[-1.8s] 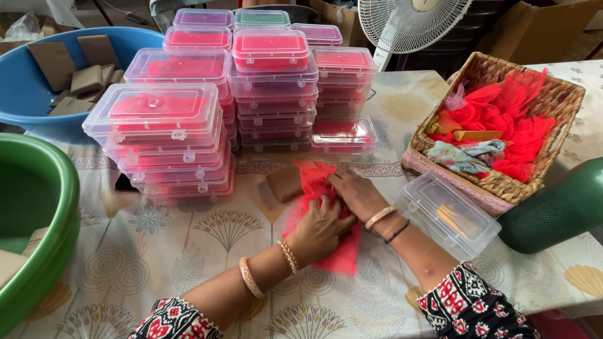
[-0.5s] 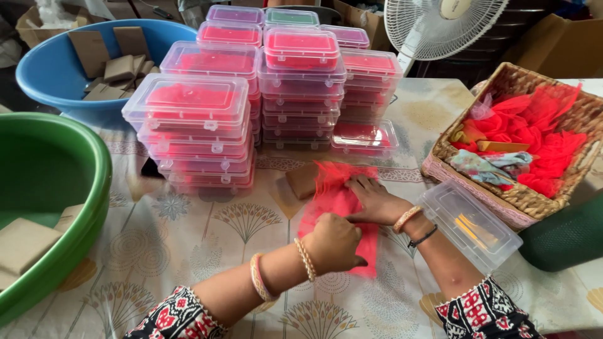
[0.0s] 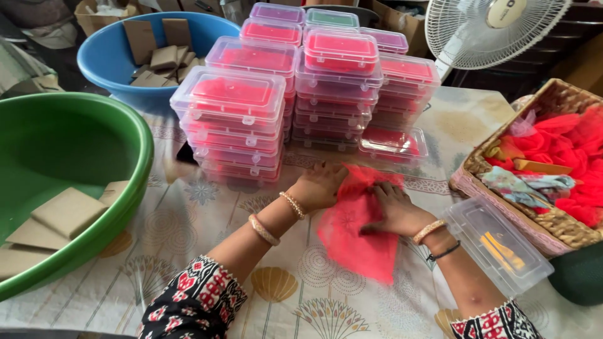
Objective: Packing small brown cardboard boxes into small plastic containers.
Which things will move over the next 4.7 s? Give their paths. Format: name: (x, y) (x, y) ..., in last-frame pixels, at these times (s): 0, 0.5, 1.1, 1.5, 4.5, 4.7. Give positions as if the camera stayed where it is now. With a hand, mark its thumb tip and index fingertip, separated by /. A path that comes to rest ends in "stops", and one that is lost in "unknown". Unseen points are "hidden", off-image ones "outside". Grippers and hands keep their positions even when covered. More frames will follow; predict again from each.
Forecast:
red mesh cloth piece: (360, 224) (358, 223) (357, 226) (363, 232) (363, 232) (359, 211)
small brown cardboard box: (324, 188) (318, 196) (344, 166) (391, 202) (378, 204) (378, 204)
left hand: (334, 191)/(341, 175) (330, 200)/(339, 153) (339, 184)/(350, 136) (374, 222)/(389, 180) unknown
right hand: (362, 233)/(374, 186) (363, 234)/(376, 188) (365, 231)/(373, 187) (376, 223)/(370, 203) (398, 184)/(394, 168) (393, 182)/(392, 165)

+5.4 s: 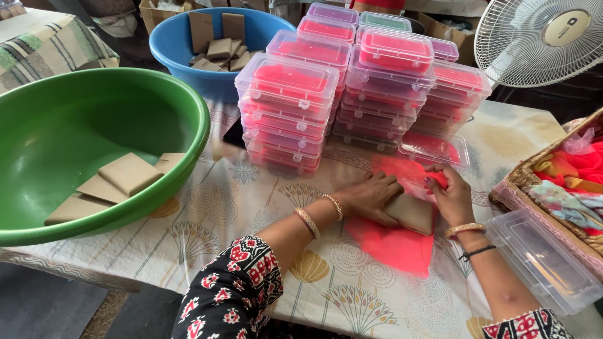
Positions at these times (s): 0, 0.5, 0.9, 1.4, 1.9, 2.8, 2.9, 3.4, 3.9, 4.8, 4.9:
red mesh cloth piece: (394, 226) (395, 221) (393, 220) (394, 213) (394, 214) (389, 219) (390, 219) (394, 215) (400, 220) stops
small brown cardboard box: (409, 211) (406, 206) (402, 203) (393, 200) (393, 200) (393, 200) (393, 200) (393, 200) (393, 200) (398, 204) (398, 204)
left hand: (394, 228)/(400, 192) (391, 222)/(395, 188) (391, 215)/(392, 183) (370, 171)/(364, 156) (374, 168)/(368, 159) (379, 169)/(379, 163) (380, 167)/(379, 161) (376, 163)/(380, 155) (391, 196)/(392, 165) (375, 210)/(381, 196) (376, 210)/(382, 196)
right hand: (426, 179)/(428, 170) (423, 185)/(429, 169) (416, 185)/(423, 172) (424, 183)/(424, 177) (426, 179)/(429, 177) (392, 220)/(391, 182) (392, 219)/(392, 182) (413, 186)/(414, 173) (415, 194)/(415, 186) (409, 223)/(415, 212) (408, 223)/(413, 209)

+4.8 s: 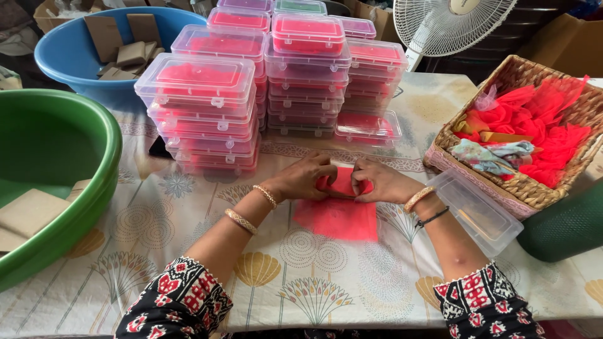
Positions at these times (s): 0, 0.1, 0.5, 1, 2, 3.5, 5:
red mesh cloth piece: (339, 204) (339, 204) (339, 203) (340, 202) (338, 202) (347, 183) (349, 185)
left hand: (325, 196)/(328, 182) (325, 196)/(328, 182) (327, 198)/(331, 180) (326, 196)/(328, 181) (318, 202)/(321, 187) (324, 174)/(323, 168) (336, 197)/(336, 165)
right hand: (358, 203)/(362, 191) (358, 202)/(360, 188) (359, 201)/(354, 180) (359, 199)/(356, 181) (372, 219)/(358, 200) (360, 175)/(363, 168) (364, 169)/(366, 166)

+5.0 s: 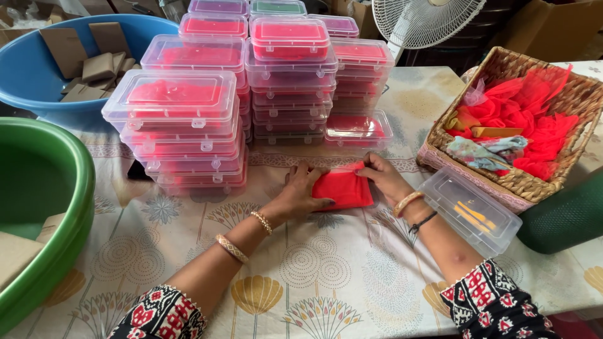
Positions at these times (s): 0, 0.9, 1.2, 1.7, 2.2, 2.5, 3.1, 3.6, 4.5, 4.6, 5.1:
red mesh cloth piece: (342, 187) (333, 179) (323, 173) (327, 177) (298, 174) stops
clear plastic hinged container: (469, 211) (469, 211) (469, 211) (464, 208) (455, 205) (454, 205) (370, 220) (352, 194) (344, 199) (341, 201) (346, 205)
light blue floral rag: (486, 152) (486, 152) (486, 152) (486, 152) (486, 152) (486, 152) (486, 152) (472, 144) (353, 161) (339, 169) (361, 164)
left hand: (332, 204)/(328, 171) (318, 187)/(318, 168) (295, 180)/(309, 164) (296, 196)/(308, 174) (340, 211)/(339, 199) (341, 212)/(343, 200) (344, 228)/(350, 181) (321, 184)/(332, 171) (321, 183)/(327, 162) (323, 181)/(326, 162) (315, 184)/(322, 165)
right hand: (357, 171)/(359, 168) (361, 171)/(351, 161) (348, 175)/(342, 168) (418, 199)/(421, 170) (419, 197)/(424, 165) (422, 196)/(424, 169) (360, 204)/(354, 170) (473, 146)/(484, 138) (366, 172)/(361, 154) (352, 180)/(346, 161) (374, 169)/(372, 165)

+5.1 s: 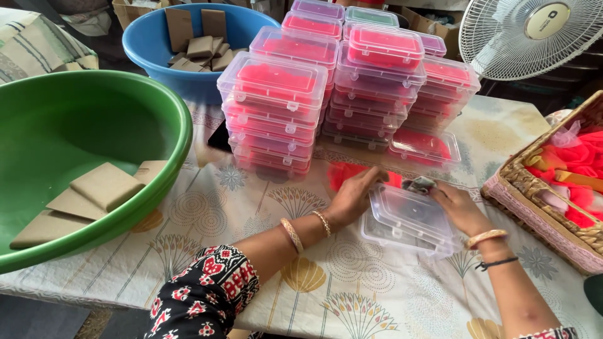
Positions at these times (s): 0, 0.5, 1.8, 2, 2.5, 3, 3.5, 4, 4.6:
red mesh cloth piece: (356, 176) (356, 176) (356, 176) (356, 176) (356, 176) (356, 176) (383, 187) (381, 187) (381, 178)
clear plastic hinged container: (408, 220) (407, 212) (406, 205) (411, 209) (412, 226) (411, 230) (449, 217) (451, 210) (445, 210)
light blue floral rag: (420, 185) (490, 177) (477, 189) (557, 186) (576, 185) (579, 199) stops
left hand: (371, 193)/(383, 176) (375, 172)/(368, 172) (369, 173)/(367, 166) (375, 175)/(374, 167) (376, 197)/(386, 185) (379, 203)/(387, 195) (373, 212)/(383, 180) (368, 206)/(372, 174) (367, 194)/(374, 168)
right hand: (432, 193)/(429, 189) (498, 199)/(521, 184) (487, 184)/(485, 184) (559, 188)/(566, 183) (555, 185)/(562, 201) (455, 250)/(430, 207) (477, 188)/(465, 185) (493, 178)/(481, 178) (481, 183)/(474, 188)

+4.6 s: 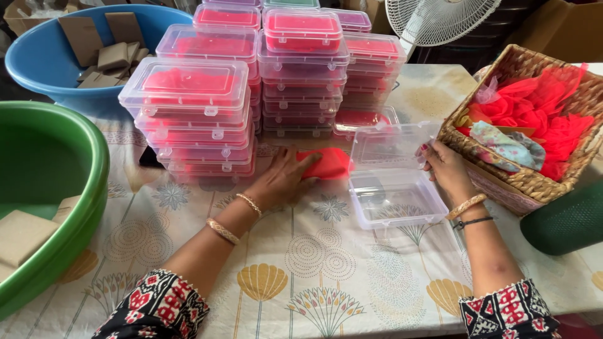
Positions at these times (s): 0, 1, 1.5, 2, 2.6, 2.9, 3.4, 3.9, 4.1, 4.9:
red mesh cloth piece: (322, 164) (398, 185) (384, 187) (373, 176) stops
clear plastic hinged container: (396, 181) (363, 168) (360, 169) (364, 184) (362, 176) stops
light blue floral rag: (507, 147) (507, 147) (507, 147) (507, 147) (486, 134) (512, 126) (432, 170) (404, 175) (411, 161) (379, 136)
left hand: (316, 181)/(319, 154) (370, 199)/(376, 174) (362, 195)/(367, 180) (354, 146)/(349, 141) (355, 206)/(356, 160) (345, 202)/(349, 159) (343, 205)/(347, 150) stops
right hand: (423, 148)/(419, 154) (402, 147)/(396, 147) (400, 148)/(395, 146) (395, 181)/(390, 163) (486, 130)/(499, 129) (521, 126)/(527, 130) (371, 173)/(362, 155) (412, 192)/(416, 174) (426, 156)/(431, 149) (387, 164)/(392, 152)

